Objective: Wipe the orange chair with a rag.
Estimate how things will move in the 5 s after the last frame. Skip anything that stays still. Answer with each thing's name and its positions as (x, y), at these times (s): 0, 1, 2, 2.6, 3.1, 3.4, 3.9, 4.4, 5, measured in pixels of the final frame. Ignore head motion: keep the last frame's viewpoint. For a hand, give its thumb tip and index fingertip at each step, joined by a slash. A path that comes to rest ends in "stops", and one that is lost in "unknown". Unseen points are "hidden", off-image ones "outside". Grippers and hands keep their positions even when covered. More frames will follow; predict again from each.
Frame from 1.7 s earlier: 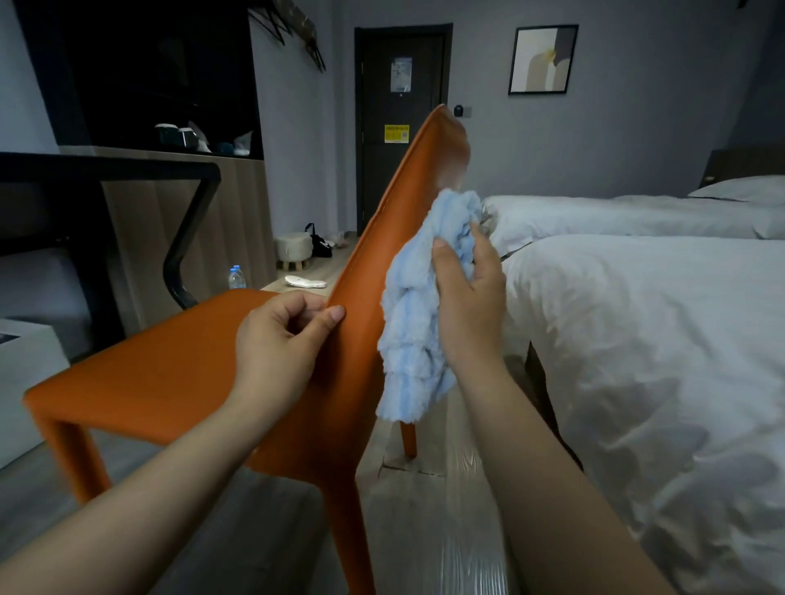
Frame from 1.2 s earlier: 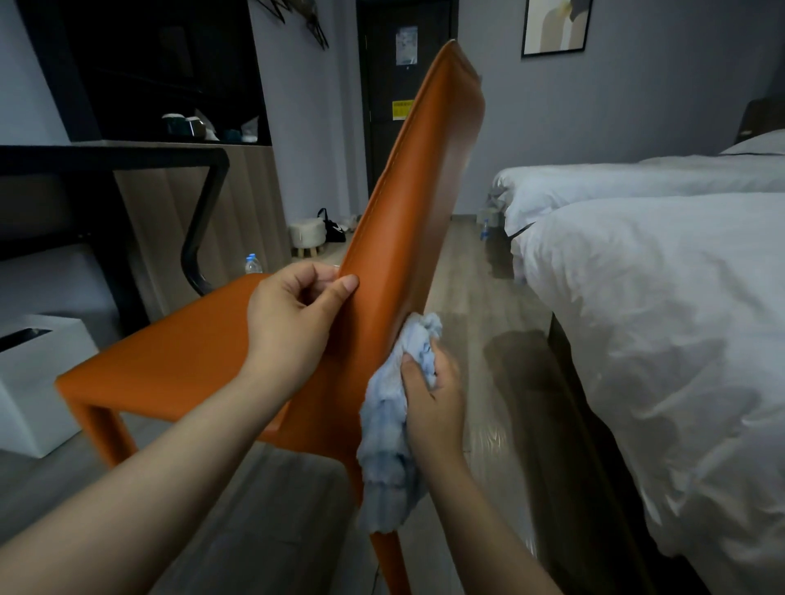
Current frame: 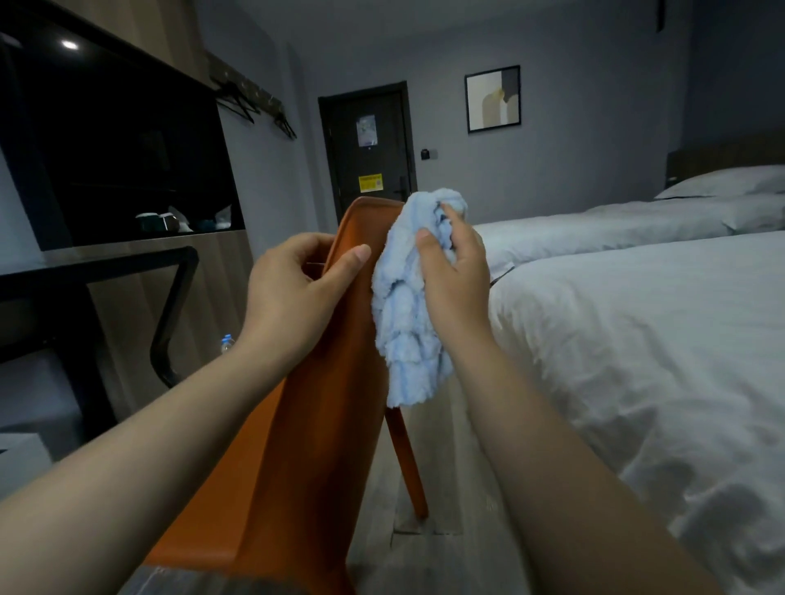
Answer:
light blue striped rag: (411, 294) (384, 468) (424, 276) (402, 384) (391, 461) (416, 444) (455, 355) outside outside
left hand: (363, 242)/(358, 241) (359, 247)/(357, 279) (360, 246)/(362, 273) (364, 256)/(356, 281) (371, 263)/(355, 275) (371, 264)/(360, 268) (367, 241)/(351, 234) outside outside
right hand: (426, 228)/(437, 200) (387, 406)/(380, 398) (437, 221)/(441, 204) (405, 331)/(396, 330) (390, 409)/(389, 421) (428, 392)/(422, 390) (460, 296)/(450, 301) outside outside

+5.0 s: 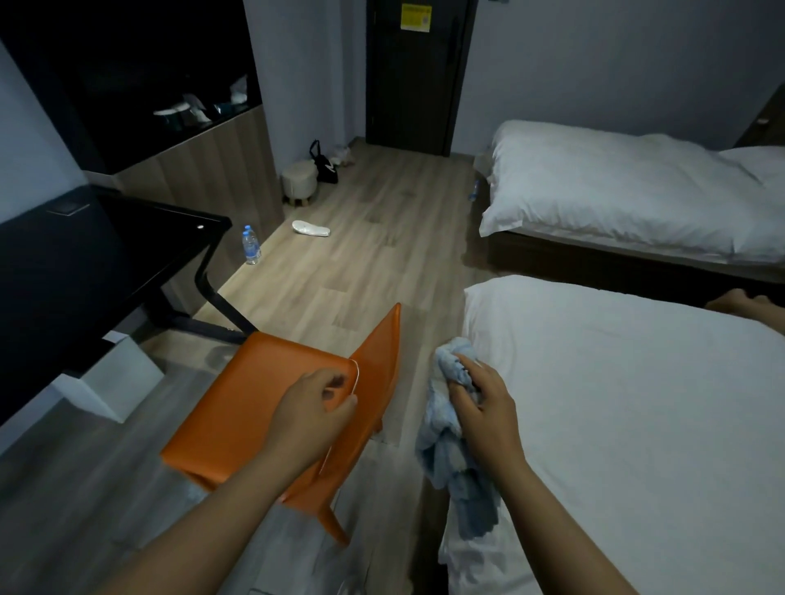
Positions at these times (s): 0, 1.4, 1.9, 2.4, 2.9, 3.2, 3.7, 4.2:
light blue striped rag: (454, 433) (341, 186) (301, 180) (360, 215) (389, 232) (400, 237) (424, 263) (421, 312)
left hand: (355, 391)/(350, 371) (292, 200)/(272, 196) (281, 209)/(258, 213) (357, 248)/(346, 258) (397, 233)/(392, 245) (405, 235)/(397, 246) (424, 263)/(423, 278) (422, 311)/(423, 323)
right hand: (454, 375)/(449, 354) (321, 161)/(310, 152) (273, 167)/(257, 156) (336, 210)/(329, 211) (376, 233)/(366, 239) (387, 242)/(380, 251) (413, 265)/(409, 274) (407, 307)/(407, 309)

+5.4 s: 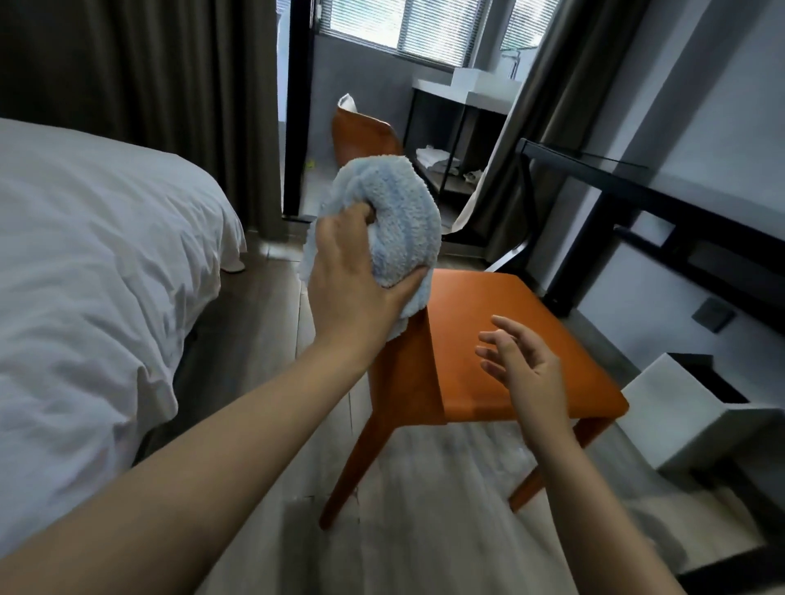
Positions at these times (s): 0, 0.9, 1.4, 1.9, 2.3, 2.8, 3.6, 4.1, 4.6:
light blue striped rag: (378, 239) (359, 448) (316, 319) (354, 218) (365, 274) (361, 385) (323, 205) (344, 245) (352, 354)
left hand: (427, 266)/(371, 213) (377, 446)/(353, 403) (338, 319)/(288, 269) (381, 191)/(322, 160) (371, 245)/(332, 227) (375, 350)/(345, 339) (335, 169)/(286, 150) (355, 208)/(321, 199) (357, 314)/(338, 313)
right hand: (500, 330)/(492, 315) (493, 374)/(488, 359) (421, 283)/(420, 268) (420, 268)/(412, 269) (420, 275)/(412, 268) (425, 279)/(419, 271) (418, 277)/(412, 274) stops

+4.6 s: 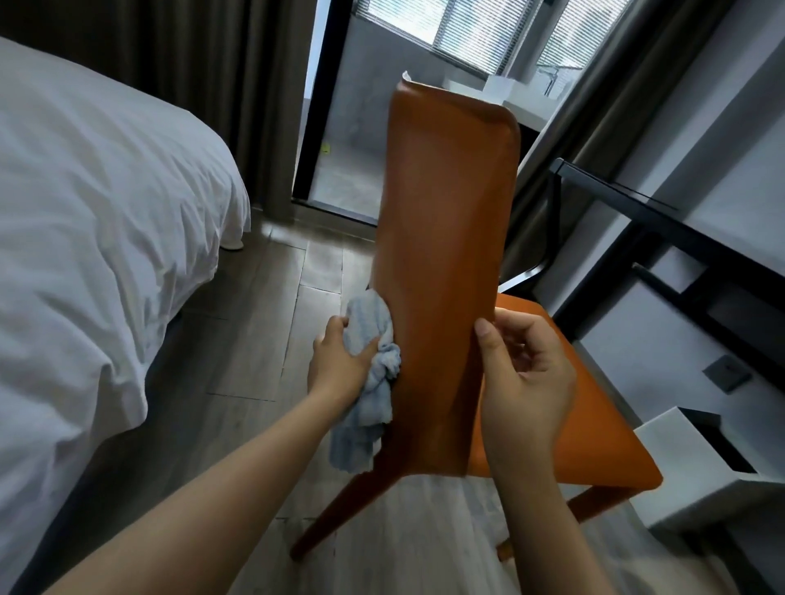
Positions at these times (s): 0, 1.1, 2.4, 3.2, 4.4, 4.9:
light blue striped rag: (365, 378) (359, 198) (354, 370) (318, 363) (544, 481) outside
left hand: (379, 332)/(355, 326) (384, 161)/(329, 125) (374, 334)/(355, 318) (357, 323)/(331, 290) (474, 435)/(451, 385) outside
right hand: (488, 318)/(484, 315) (488, 126)/(496, 103) (489, 140)/(508, 110) (503, 178)/(531, 132) (539, 455)/(558, 406) outside

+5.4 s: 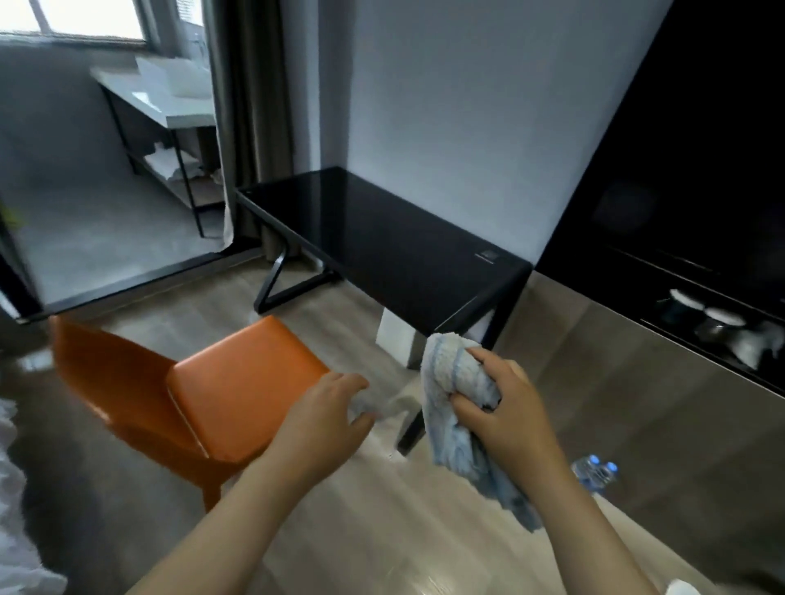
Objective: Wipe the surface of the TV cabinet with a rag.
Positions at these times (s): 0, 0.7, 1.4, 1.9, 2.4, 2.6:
light blue striped rag: (466, 420) (707, 329) (630, 262) (611, 268) (587, 283) (593, 274)
left hand: (379, 404)/(376, 375) (634, 299)/(627, 276) (577, 236)/(574, 226) (572, 236)/(567, 229) (562, 244)/(555, 239) (560, 245)/(555, 241)
right hand: (454, 396)/(460, 346) (704, 319)/(712, 285) (625, 258)/(628, 238) (604, 268)/(598, 254) (593, 298)/(586, 284) (590, 269)/(593, 261)

